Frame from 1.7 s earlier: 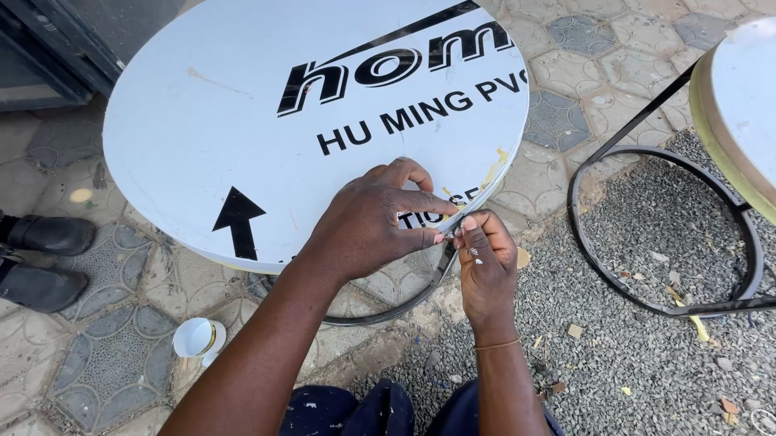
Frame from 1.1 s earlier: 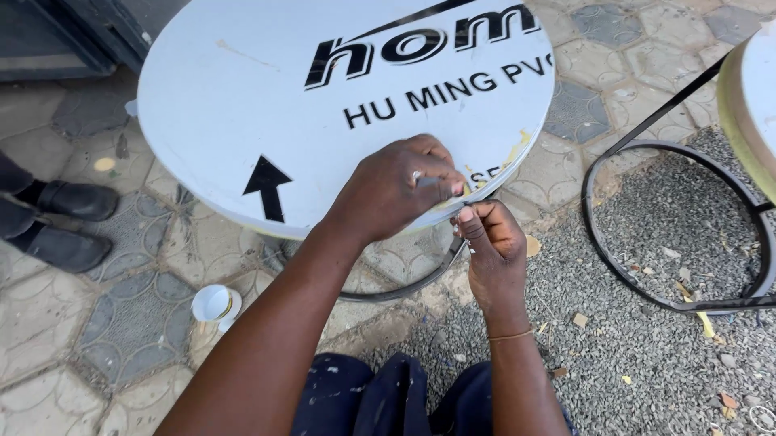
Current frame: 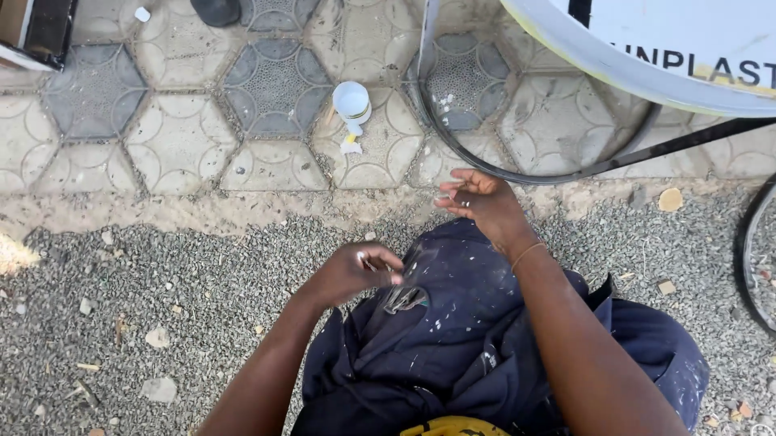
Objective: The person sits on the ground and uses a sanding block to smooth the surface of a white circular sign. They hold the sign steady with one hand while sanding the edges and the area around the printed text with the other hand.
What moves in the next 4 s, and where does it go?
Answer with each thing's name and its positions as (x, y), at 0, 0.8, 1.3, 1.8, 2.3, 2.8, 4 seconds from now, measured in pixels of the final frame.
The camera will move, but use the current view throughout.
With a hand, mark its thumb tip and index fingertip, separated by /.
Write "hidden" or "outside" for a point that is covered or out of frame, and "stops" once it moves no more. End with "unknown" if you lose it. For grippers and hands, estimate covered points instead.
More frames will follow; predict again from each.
folded gray sandpaper with teal backing: hidden (438, 281) (453, 264) (461, 263) (469, 262) (442, 241) (494, 221)
left hand: (398, 280)/(401, 266) (416, 273)/(418, 263) (445, 273)/(442, 268) (464, 268)/(453, 266) (466, 284)/(459, 287) (421, 227)/(415, 245) (453, 213)/(462, 217)
right hand: (453, 193)/(453, 175) (455, 281)/(456, 268) (469, 266)/(458, 251) (473, 257)/(465, 256) (481, 260)/(468, 250) (466, 260)/(457, 226) (509, 215)/(495, 207)

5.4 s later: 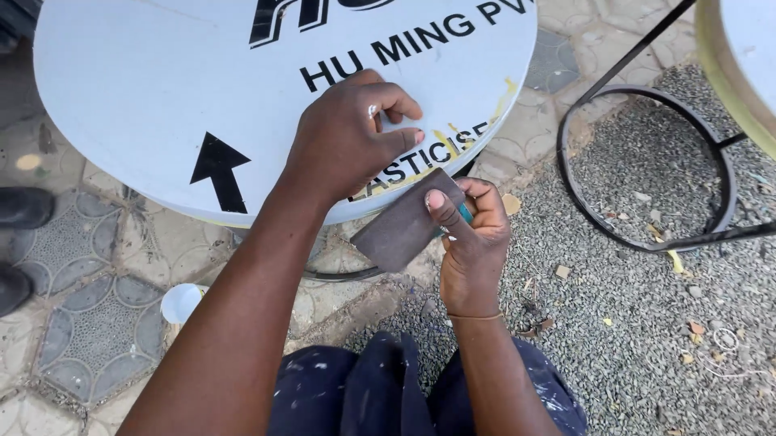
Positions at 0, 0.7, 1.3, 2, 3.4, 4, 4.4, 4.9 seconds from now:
folded gray sandpaper with teal backing: (409, 222) (401, 228) (398, 232) (387, 236) (388, 235) (376, 242) (376, 244) (385, 233)
left hand: (414, 141)/(412, 123) (431, 177)/(415, 132) (436, 174)/(419, 132) (431, 173)/(414, 132) (427, 169)/(410, 132) stops
right hand: (434, 199)/(452, 190) (434, 198)/(452, 199) (435, 200)/(449, 203) (423, 200)/(438, 207) (424, 195)/(441, 200) (417, 198)/(430, 209) (412, 197)/(426, 208) (429, 190)/(439, 201)

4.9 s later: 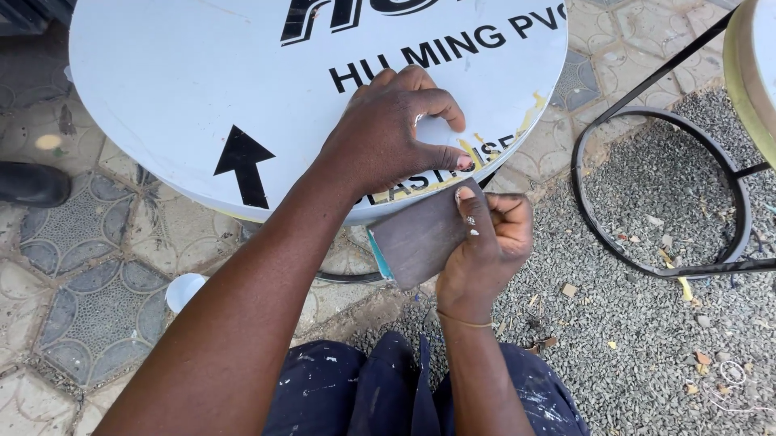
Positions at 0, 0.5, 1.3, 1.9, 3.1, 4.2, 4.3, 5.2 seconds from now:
folded gray sandpaper with teal backing: (423, 235) (418, 244) (498, 215) (510, 239) (524, 238) (506, 231) (516, 211) (532, 204)
left hand: (470, 172)/(453, 135) (472, 173)/(458, 136) (477, 192)/(478, 139) (534, 141)/(509, 110) (507, 161)/(474, 32) (512, 173)/(557, 78) (506, 175)/(549, 84) (494, 178)/(541, 81)
right hand: (471, 195)/(480, 206) (463, 199)/(475, 209) (551, 186)/(546, 201) (548, 215)/(523, 201) (527, 217)/(520, 215) (519, 213)/(508, 218) (521, 192)/(516, 204) (541, 180)/(530, 188)

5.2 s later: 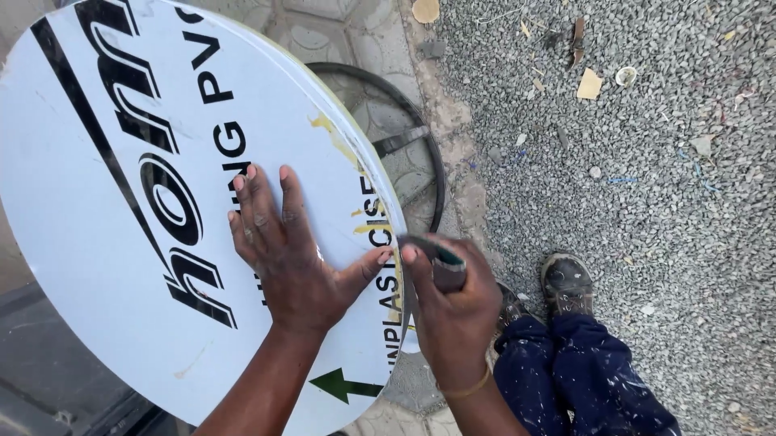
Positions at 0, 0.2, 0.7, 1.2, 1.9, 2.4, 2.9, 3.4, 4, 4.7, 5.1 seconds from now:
folded gray sandpaper with teal backing: (433, 269) (436, 282) (432, 252) (425, 292) (421, 307) (418, 280) (420, 295) (417, 288) (411, 264) (418, 274) (416, 305)
left hand: (395, 251)/(282, 176) (397, 249)/(285, 174) (397, 252)/(286, 177) (395, 248)/(286, 176) (386, 238)/(288, 175) (385, 239)/(288, 177) (384, 238)/(286, 178) (383, 238)/(286, 176) (383, 235)/(286, 174) stops
right hand: (405, 254)/(414, 244) (406, 270)/(420, 261) (403, 238)/(415, 230) (398, 296)/(428, 256) (400, 308)/(420, 270) (397, 279)/(408, 237) (398, 292)/(410, 258) (396, 284)/(408, 248) (387, 262)/(401, 226) (389, 276)/(404, 241) (394, 307)/(407, 268)

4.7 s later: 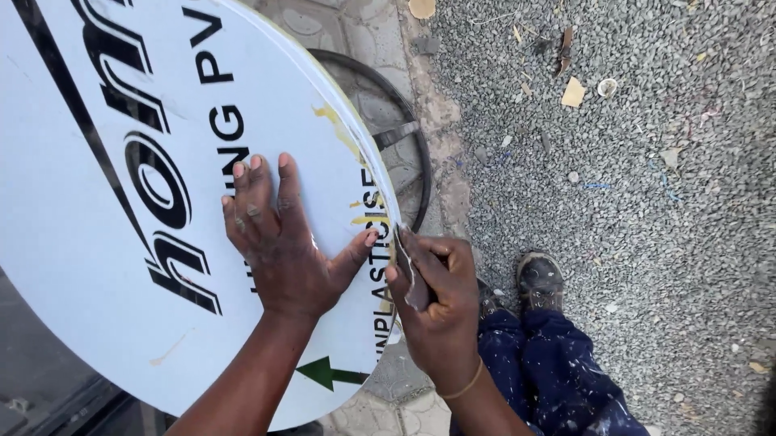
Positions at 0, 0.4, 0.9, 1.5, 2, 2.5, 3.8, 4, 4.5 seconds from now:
folded gray sandpaper with teal backing: (411, 269) (408, 299) (491, 309) (521, 323) (454, 306) (421, 296) (426, 281) (424, 291) (427, 279)
left hand: (380, 229)/(283, 164) (380, 227)/(282, 165) (381, 223)/(285, 159) (396, 263)/(352, 223) (340, 182)/(281, 155) (336, 175)/(275, 145) (336, 171)/(270, 138) stops
right hand: (383, 271)/(398, 236) (386, 300)/(400, 262) (512, 294)/(480, 255) (543, 316)/(508, 271) (446, 301)/(446, 266) (399, 289)/(415, 277) (399, 269)/(420, 270) (397, 284)/(423, 269) (399, 268)/(421, 266)

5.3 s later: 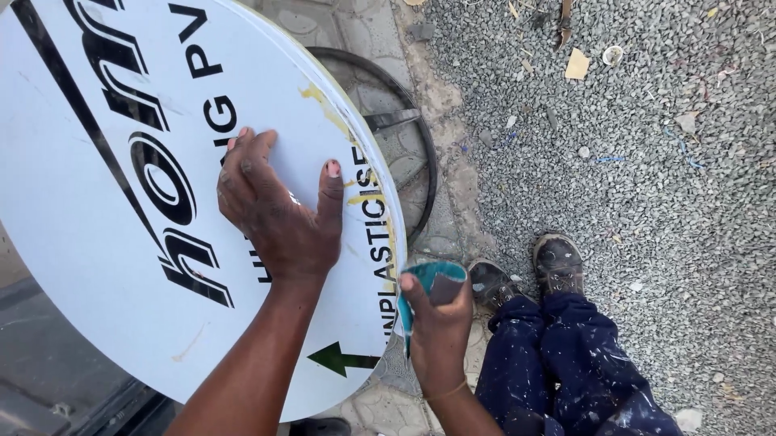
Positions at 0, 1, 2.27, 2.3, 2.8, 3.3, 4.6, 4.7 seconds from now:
folded gray sandpaper with teal backing: (429, 291) (430, 291) (430, 296) (430, 303) (429, 269) (465, 291) (414, 309) (414, 312)
left hand: (336, 163)/(274, 135) (337, 162)/(274, 134) (336, 167)/(274, 139) (336, 167)/(273, 139) (336, 167)/(273, 141) (319, 165)/(262, 140) (393, 277)/(320, 197) (394, 273)/(321, 197)
right hand: (403, 282)/(426, 272) (407, 282)/(428, 269) (402, 284)/(430, 269) (402, 291)/(430, 277) (402, 259)/(430, 252) (449, 292)/(451, 248) (382, 324)/(419, 269) (389, 325)/(419, 278)

